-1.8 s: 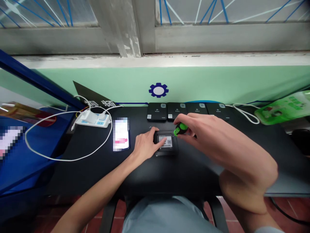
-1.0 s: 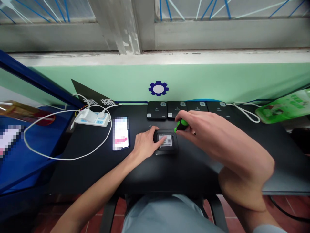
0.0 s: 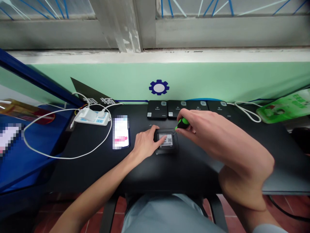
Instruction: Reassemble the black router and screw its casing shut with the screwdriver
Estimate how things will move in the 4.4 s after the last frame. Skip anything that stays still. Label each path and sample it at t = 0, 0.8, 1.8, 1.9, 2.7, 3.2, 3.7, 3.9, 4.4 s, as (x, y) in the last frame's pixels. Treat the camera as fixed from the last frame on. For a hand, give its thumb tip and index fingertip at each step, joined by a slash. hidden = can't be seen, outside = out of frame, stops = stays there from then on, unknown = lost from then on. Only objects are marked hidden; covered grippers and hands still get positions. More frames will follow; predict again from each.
right hand: (180, 130)/(190, 131) (178, 129)/(185, 128) (177, 130)/(183, 126) (177, 130)/(183, 125) (176, 129)/(179, 122) (176, 129)/(175, 118) (175, 130)/(175, 119) (176, 129)/(178, 122) (178, 128)/(184, 125)

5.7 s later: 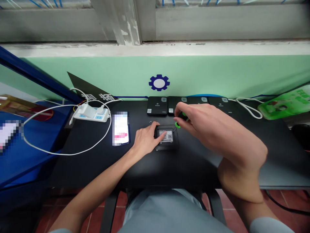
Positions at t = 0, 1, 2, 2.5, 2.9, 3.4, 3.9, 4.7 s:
right hand: (178, 121)/(185, 124) (177, 121)/(184, 122) (175, 122)/(178, 117) (174, 122)/(177, 117) (174, 122)/(176, 115) stops

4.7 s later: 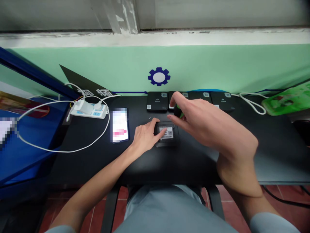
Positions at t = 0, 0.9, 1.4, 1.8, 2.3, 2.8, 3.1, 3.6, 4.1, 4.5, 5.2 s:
green and black screwdriver: (177, 112) (178, 114) (182, 112) (181, 115) (182, 114) (181, 115) (182, 114) (183, 115) (181, 117) (183, 114) (184, 117)
right hand: (173, 117)/(175, 111) (175, 120)/(182, 117) (178, 117)/(185, 115) (179, 119)/(183, 120) (176, 118)/(185, 120) (177, 118)/(185, 120) (177, 116)/(188, 120) (179, 117)/(181, 115) (183, 121)/(189, 121) (178, 118)/(188, 118) (175, 117)/(186, 120)

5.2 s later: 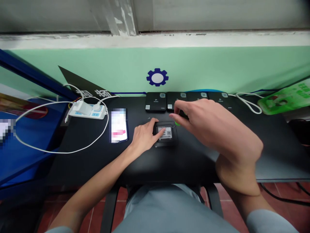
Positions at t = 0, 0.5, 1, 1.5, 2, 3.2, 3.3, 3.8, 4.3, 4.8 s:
green and black screwdriver: (182, 116) (181, 119) (175, 118) (176, 116) (176, 116) (175, 115) (175, 115) (175, 112) stops
right hand: (174, 117)/(184, 120) (181, 122)/(186, 122) (174, 118)/(176, 116) (170, 116)/(175, 114) (169, 117)/(176, 113) (167, 114)/(174, 110) (167, 114)/(173, 110) (168, 110)/(172, 105) stops

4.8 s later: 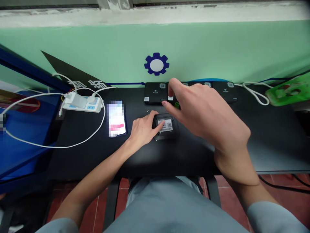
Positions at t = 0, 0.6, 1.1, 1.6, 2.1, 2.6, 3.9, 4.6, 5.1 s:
right hand: (169, 103)/(174, 98) (168, 103)/(173, 98) (168, 103)/(173, 98) (167, 103)/(173, 97) (168, 100)/(172, 95) (166, 98)/(171, 93) (167, 100)/(172, 95) (168, 98)/(170, 92) (167, 96)/(168, 91)

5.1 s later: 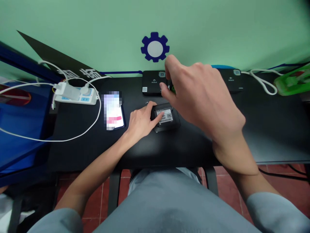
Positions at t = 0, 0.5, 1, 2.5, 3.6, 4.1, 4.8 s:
left hand: (163, 112)/(155, 106) (163, 113)/(156, 106) (163, 112)/(155, 106) (162, 112)/(156, 106) (155, 108)/(156, 107) (152, 109)/(155, 106) (159, 111)/(155, 106)
right hand: (165, 82)/(167, 77) (165, 80)/(165, 77) (170, 82)/(164, 80) (168, 82)/(160, 79) (167, 86)/(166, 87) (166, 87)/(166, 87) (163, 87)/(167, 84)

